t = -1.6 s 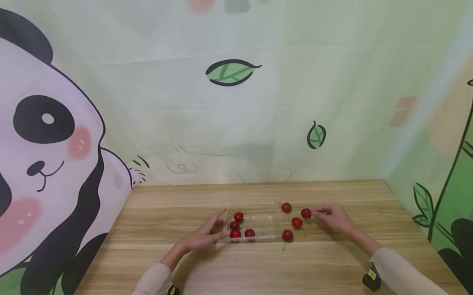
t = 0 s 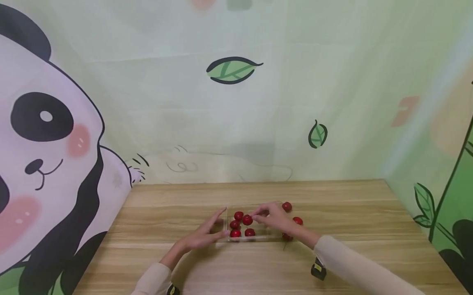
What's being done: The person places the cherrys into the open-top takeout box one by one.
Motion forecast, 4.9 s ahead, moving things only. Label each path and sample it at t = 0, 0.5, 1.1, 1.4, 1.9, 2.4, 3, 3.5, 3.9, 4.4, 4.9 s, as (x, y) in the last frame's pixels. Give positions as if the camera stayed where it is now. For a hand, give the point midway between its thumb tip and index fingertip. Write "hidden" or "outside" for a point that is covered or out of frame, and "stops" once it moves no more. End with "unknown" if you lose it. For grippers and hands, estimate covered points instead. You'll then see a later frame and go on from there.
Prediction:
red cherry with stem: (248, 220) (244, 226) stops
right hand: (249, 213) (245, 218) (245, 220) (246, 215) (267, 189) (278, 193) (282, 198) (285, 201) (286, 199) (282, 200) (281, 203)

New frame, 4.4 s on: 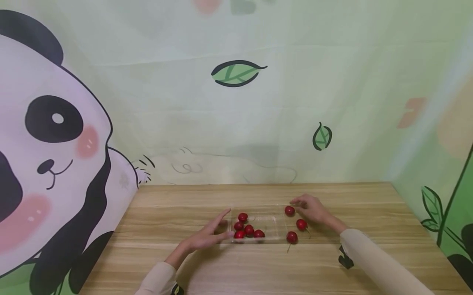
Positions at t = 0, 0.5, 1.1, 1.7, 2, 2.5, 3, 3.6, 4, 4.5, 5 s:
red cherry with stem: (290, 211) (290, 213) (289, 212) (289, 208) (287, 206) (281, 205) (264, 210) (254, 215) (253, 218) stops
right hand: (286, 202) (285, 205) (286, 207) (288, 205) (287, 203) (281, 202) (265, 206) (256, 210) stops

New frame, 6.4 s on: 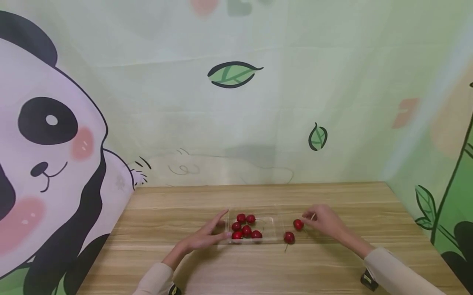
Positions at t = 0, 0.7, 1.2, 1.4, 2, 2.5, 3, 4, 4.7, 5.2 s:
red cherry with stem: (299, 225) (299, 225) (299, 224) (298, 224) (298, 225) (297, 218) (278, 211) (257, 221) stops
right hand: (294, 214) (296, 225) (296, 224) (295, 223) (295, 221) (295, 214) (278, 209) (258, 217) (258, 220) (257, 222)

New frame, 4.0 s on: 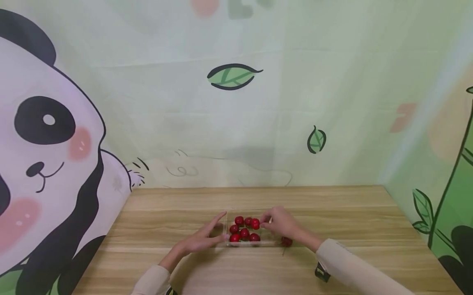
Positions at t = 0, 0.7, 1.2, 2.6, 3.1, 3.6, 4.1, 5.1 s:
right hand: (256, 220) (256, 222) (255, 224) (278, 227) (278, 229) (282, 235) (284, 235) (289, 231)

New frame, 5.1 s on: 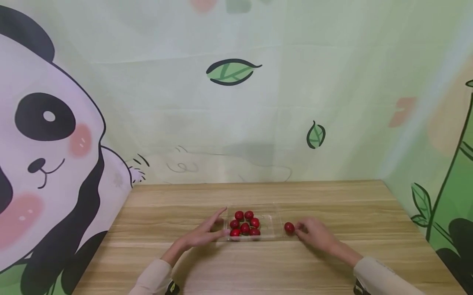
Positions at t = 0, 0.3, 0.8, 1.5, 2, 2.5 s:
red cherry with stem: (289, 228) (290, 223) (286, 215) (266, 221) (264, 230) (262, 231)
right hand: (288, 226) (290, 220) (286, 211) (269, 214) (266, 220) (264, 223)

